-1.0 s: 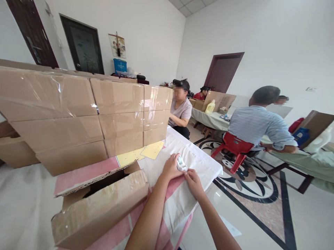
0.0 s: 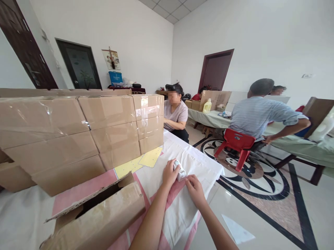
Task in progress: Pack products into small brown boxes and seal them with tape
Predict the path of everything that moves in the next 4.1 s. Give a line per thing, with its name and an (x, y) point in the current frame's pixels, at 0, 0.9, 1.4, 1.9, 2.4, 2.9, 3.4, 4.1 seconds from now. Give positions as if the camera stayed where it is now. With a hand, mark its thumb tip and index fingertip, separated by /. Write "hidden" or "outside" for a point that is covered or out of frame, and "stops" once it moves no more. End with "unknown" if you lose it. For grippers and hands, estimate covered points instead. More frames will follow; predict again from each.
strip of clear tape: (184, 178) (171, 213) (132, 219) (92, 207) (96, 205) stops
right hand: (186, 178)/(185, 185) (168, 219)/(164, 223) (150, 212)/(147, 213) (118, 204)/(114, 192) (119, 202)/(115, 191) (119, 203)/(114, 195) (118, 203)/(114, 195) (116, 205)/(113, 196)

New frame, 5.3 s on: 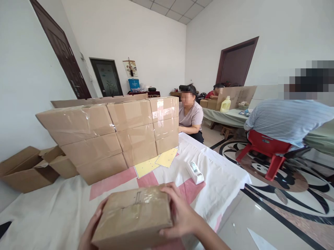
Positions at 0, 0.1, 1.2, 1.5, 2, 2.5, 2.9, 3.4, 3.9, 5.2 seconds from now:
small brown cardboard box: (134, 217) (161, 211) (196, 138) (196, 138) hidden hidden hidden hidden hidden hidden
small brown cardboard box with worn flaps: (27, 171) (27, 171) (27, 171) (27, 171) (29, 164) (25, 166) (28, 166) (30, 166) hidden hidden
green and white drink carton: hidden hidden hidden hidden (60, 163) (58, 163) (53, 169) (55, 169) (44, 168) (158, 193)
left hand: (106, 203)/(113, 196) (117, 206)/(125, 201) (49, 216)/(48, 211) (42, 192)/(11, 195) (51, 172)/(8, 179) (48, 175)/(5, 179) (47, 177)/(1, 181) (50, 177)/(10, 180) unknown
right hand: (165, 242)/(161, 189) (189, 229)/(187, 185) (137, 159)/(138, 150) (46, 201)/(43, 189) unknown

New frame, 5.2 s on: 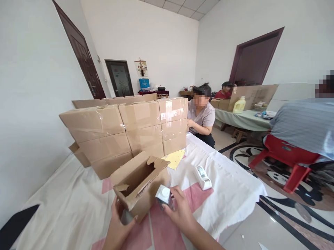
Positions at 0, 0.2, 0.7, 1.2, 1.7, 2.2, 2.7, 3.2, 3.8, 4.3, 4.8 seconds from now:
small brown cardboard box with worn flaps: hidden (144, 186) (144, 190) (149, 192) (151, 194) (158, 199) (158, 201) (160, 205) (165, 202) (163, 197) (159, 197)
green and white drink carton: (164, 196) (166, 196) (175, 207) (188, 190) (206, 156) (146, 203) (146, 208) (146, 212) (152, 205) (157, 199) (157, 199)
right hand: (165, 205)/(164, 192) (165, 205)/(168, 191) (176, 200)/(175, 191) (197, 180)/(188, 180) (210, 146)/(202, 145) (154, 203)/(147, 202) (150, 203)/(148, 208) (150, 208)/(146, 211) (161, 201)/(156, 201) (155, 177)/(152, 177) (178, 178)/(173, 168)

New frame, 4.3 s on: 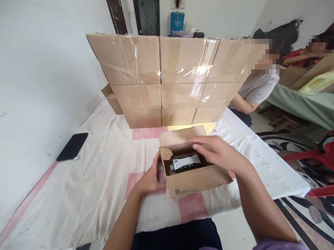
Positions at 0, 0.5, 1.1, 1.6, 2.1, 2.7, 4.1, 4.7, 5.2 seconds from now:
small brown cardboard box with worn flaps: (192, 165) (189, 165) (187, 162) (187, 162) (185, 162) (184, 162) (179, 164) stops
left hand: (170, 188)/(161, 150) (177, 178)/(153, 144) (165, 164)/(172, 160) (164, 170)/(170, 157) (164, 172)/(168, 155) (163, 176)/(168, 157) (167, 181)/(165, 168) (243, 175)/(246, 150) (236, 164)/(236, 150)
right hand: (195, 146)/(189, 145) (214, 154)/(206, 141) (221, 158)/(211, 143) (223, 159)/(211, 142) (226, 162)/(208, 151) (237, 165)/(216, 147) (250, 156)/(245, 150) (256, 163)/(246, 162) (241, 163)/(236, 160)

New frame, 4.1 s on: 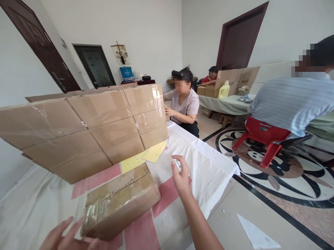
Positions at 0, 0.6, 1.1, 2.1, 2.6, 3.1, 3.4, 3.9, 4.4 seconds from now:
left hand: (96, 236)/(81, 221) (189, 179)/(180, 156) (182, 172)/(178, 158) (185, 177)/(177, 158) stops
right hand: (174, 162)/(172, 158) (191, 164)/(187, 166) (180, 170)/(179, 168) (182, 163)/(182, 169) (181, 162)/(184, 167) unknown

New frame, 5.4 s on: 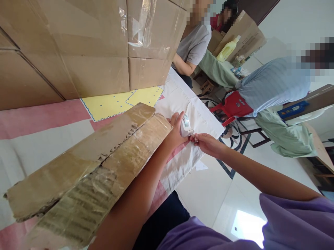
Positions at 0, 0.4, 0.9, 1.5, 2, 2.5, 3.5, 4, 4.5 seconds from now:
strip of clear tape: hidden hidden hidden hidden hidden hidden (190, 139) (190, 140) (190, 162)
left hand: (190, 137)/(183, 113) (190, 137)/(183, 112) (190, 136)/(183, 112) (189, 134)/(192, 132) (187, 133)/(190, 128) (190, 134)/(192, 132) (187, 136)/(190, 124) (187, 135)/(192, 121) (192, 170)/(192, 162)
right hand: (194, 134)/(194, 141) (190, 135)/(191, 141) (188, 134)/(189, 141) (188, 136)/(189, 142) (188, 135)/(189, 142) (189, 136)/(189, 141) (189, 138)/(190, 142) (189, 143)/(195, 146) (188, 173)/(187, 170)

